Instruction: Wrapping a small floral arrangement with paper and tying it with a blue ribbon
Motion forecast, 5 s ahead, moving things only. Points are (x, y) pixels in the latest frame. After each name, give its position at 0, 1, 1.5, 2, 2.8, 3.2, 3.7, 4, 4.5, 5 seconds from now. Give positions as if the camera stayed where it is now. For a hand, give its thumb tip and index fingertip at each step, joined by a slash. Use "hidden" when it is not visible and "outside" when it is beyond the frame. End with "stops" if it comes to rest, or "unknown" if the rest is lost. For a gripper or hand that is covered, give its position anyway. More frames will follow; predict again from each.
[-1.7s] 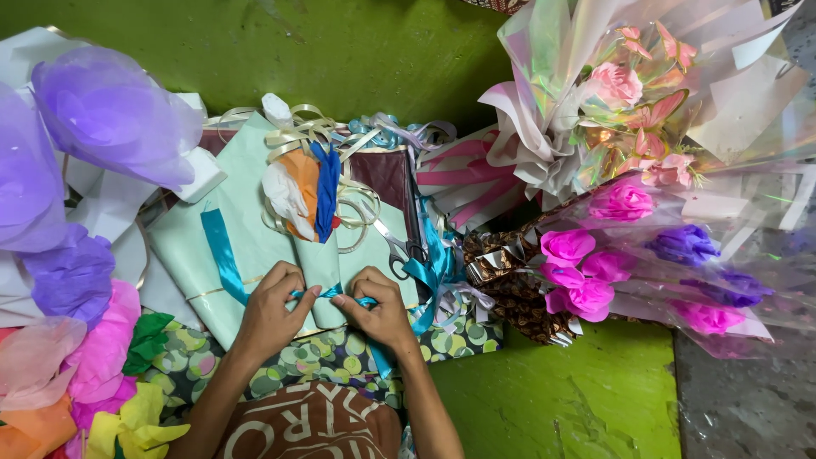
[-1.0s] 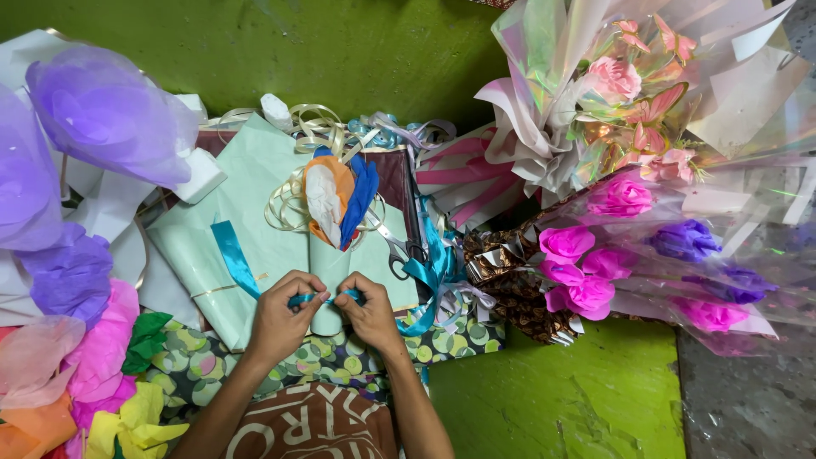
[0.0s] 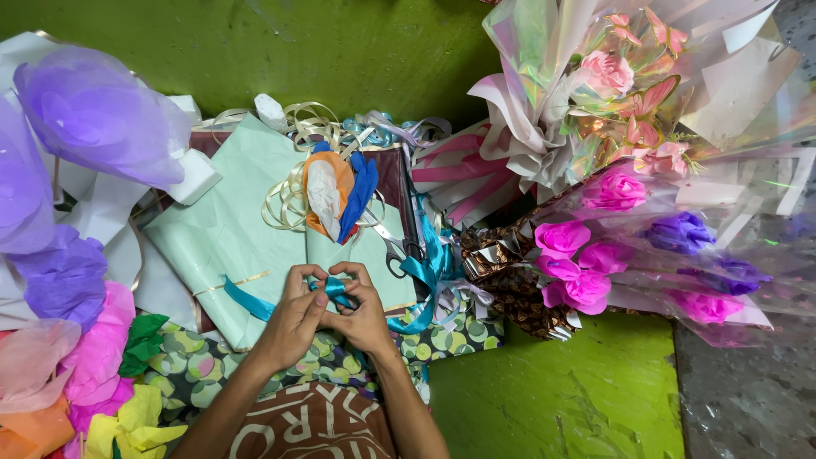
small paper flower bouquet in mint wrap: (333, 229) (331, 230) (330, 230) (335, 236) (327, 231) (321, 230) (320, 229) (316, 225) stops
left hand: (325, 291)/(339, 307) (326, 289)/(325, 285) (311, 283)/(311, 286) (324, 292)/(325, 297) (325, 290)/(319, 286) (316, 281)/(318, 285) (299, 288)/(297, 298) (287, 282)/(284, 289) (292, 282)/(289, 276) (295, 283)/(293, 277)
right hand: (308, 311)/(316, 289) (338, 282)/(327, 285) (317, 317)/(312, 311) (336, 278)/(327, 279) (323, 303)/(327, 296) (312, 316)/(322, 308) (359, 273)/(345, 281) (367, 272)/(353, 283) (326, 310)/(343, 290) (328, 304)/(336, 303)

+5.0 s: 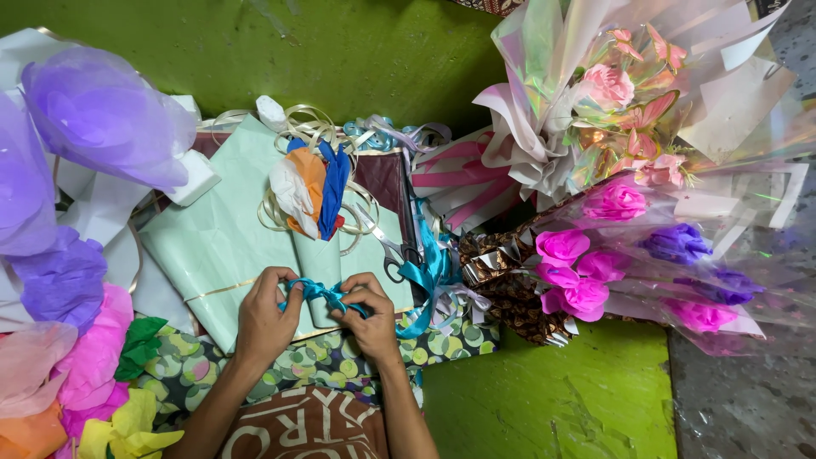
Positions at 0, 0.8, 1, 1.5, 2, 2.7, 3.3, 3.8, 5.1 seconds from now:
left hand: (297, 285)/(294, 280) (296, 286)/(292, 280) (296, 284)/(293, 285) (295, 285)/(290, 280) (287, 284)/(285, 280) (285, 283)/(282, 276) (279, 285)/(278, 275) (278, 281)/(276, 277) (278, 301)/(270, 293)
right hand: (330, 307)/(337, 306) (335, 301)/(353, 294) (331, 307)/(350, 304) (341, 307)/(353, 301) (364, 283)/(368, 309) (358, 275)/(371, 307) (370, 269)/(379, 304) (363, 272)/(377, 307) (322, 284)/(334, 274)

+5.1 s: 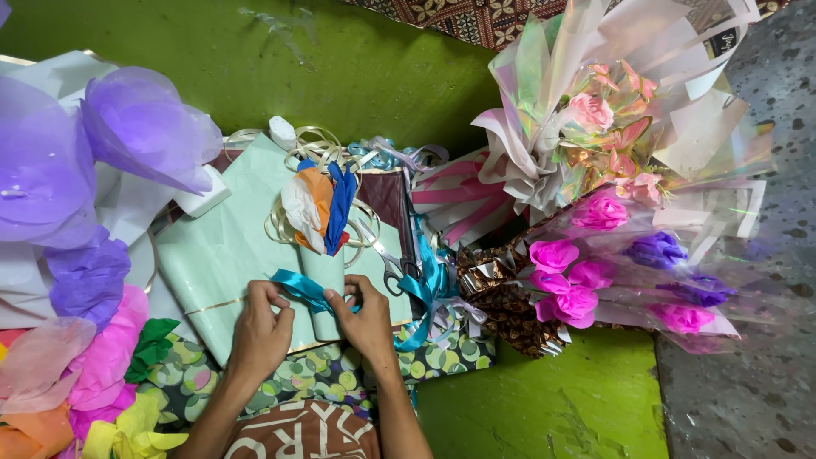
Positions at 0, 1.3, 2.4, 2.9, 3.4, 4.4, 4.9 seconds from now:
small paper flower bouquet in mint wrap: (320, 245) (354, 241) (351, 242) stops
blue satin ribbon: (314, 295) (343, 298) (345, 297) (347, 291) (336, 286) stops
left hand: (283, 309)/(276, 301) (327, 307)/(330, 300) (335, 328)/(330, 329) (331, 317)/(336, 320) (315, 304)/(328, 299) (327, 320)/(334, 324) (334, 290)/(324, 323)
right hand: (328, 291)/(338, 283) (341, 316)/(346, 316) (370, 302)/(361, 296) (348, 298)/(354, 283) (348, 295)/(342, 293) (346, 277)/(349, 291) (348, 285)/(351, 286)

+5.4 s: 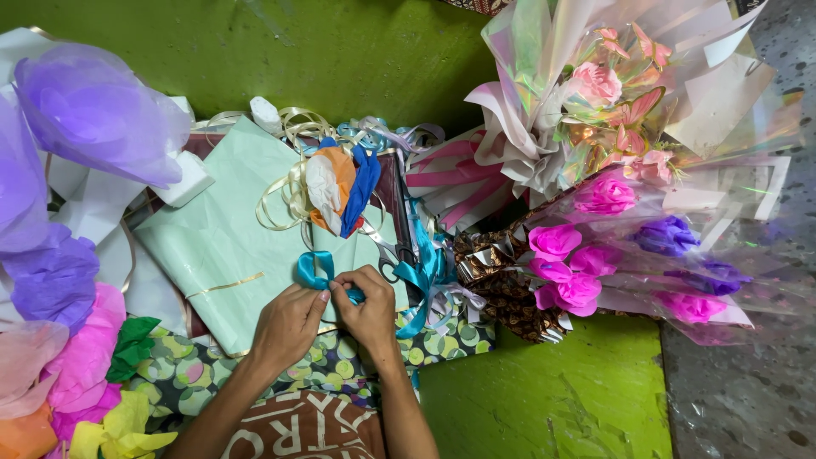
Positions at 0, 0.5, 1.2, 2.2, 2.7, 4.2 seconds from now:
blue satin ribbon: (325, 278) (320, 283) (325, 277) (325, 290) (337, 291) (332, 282)
left hand: (325, 288)/(319, 321) (330, 310)/(322, 322) (325, 285)/(314, 293) (307, 272)/(312, 279) (314, 297)/(302, 291) (333, 308)/(338, 301)
right hand: (333, 283)/(335, 282) (333, 279)/(333, 282) (331, 287)/(333, 282) (334, 308)/(327, 307) (338, 311)/(342, 286) (333, 253)/(337, 245)

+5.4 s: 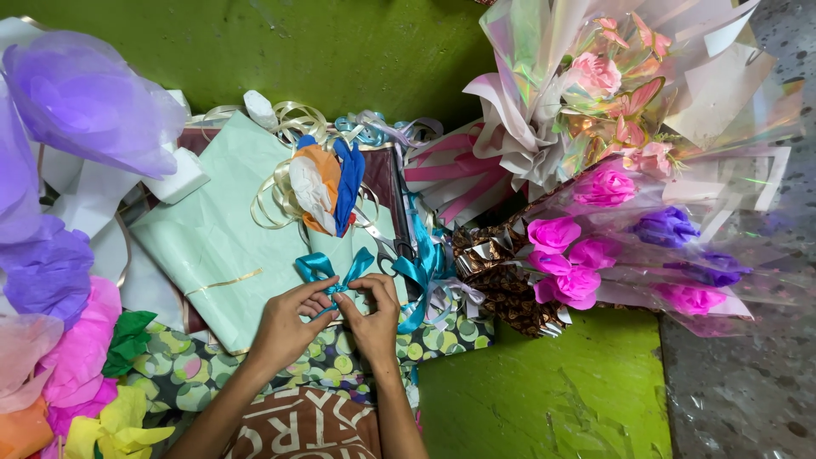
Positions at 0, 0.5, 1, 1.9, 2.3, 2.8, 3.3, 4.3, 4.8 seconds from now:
small paper flower bouquet in mint wrap: (329, 226) (328, 225) (327, 225) (325, 225) (316, 228) (299, 228) stops
white tape roll: hidden hidden hidden hidden hidden (381, 232) (361, 296) (361, 311) (366, 311)
left hand: (333, 315)/(335, 279) (331, 316)/(337, 278) (337, 320)/(337, 275) (313, 289)/(305, 268) (324, 299)/(306, 272) (320, 291)/(307, 273) (328, 292)/(358, 304) (335, 335)/(341, 347) (346, 319)/(356, 336)
right hand: (336, 292)/(351, 285) (341, 292)/(344, 277) (344, 292)/(349, 277) (354, 242)/(346, 230) (345, 251)/(346, 237) (406, 241)/(405, 248) (402, 273)/(391, 304) (391, 271)/(386, 308) (346, 299)/(368, 322)

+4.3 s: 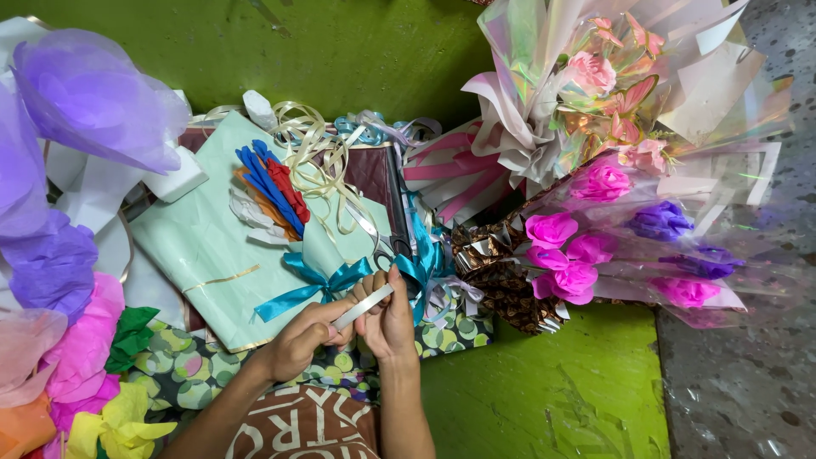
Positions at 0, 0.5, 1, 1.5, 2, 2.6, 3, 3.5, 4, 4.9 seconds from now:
left hand: (337, 330)/(343, 341) (347, 315)/(357, 331) (338, 322)/(345, 336) (352, 311)/(331, 333) (351, 322)/(354, 340) (356, 309)/(334, 330) (345, 319)/(354, 337) (355, 318)/(359, 335) (343, 319)/(350, 334) (359, 319)/(357, 337)
right hand: (392, 267)/(386, 303) (347, 294)/(369, 317) (394, 274)/(387, 308) (356, 297)/(363, 323) (380, 286)/(377, 320) (361, 292)/(370, 316) (407, 277)/(400, 310) (379, 287)/(379, 317) (404, 277)/(391, 310) (378, 287)/(381, 314)

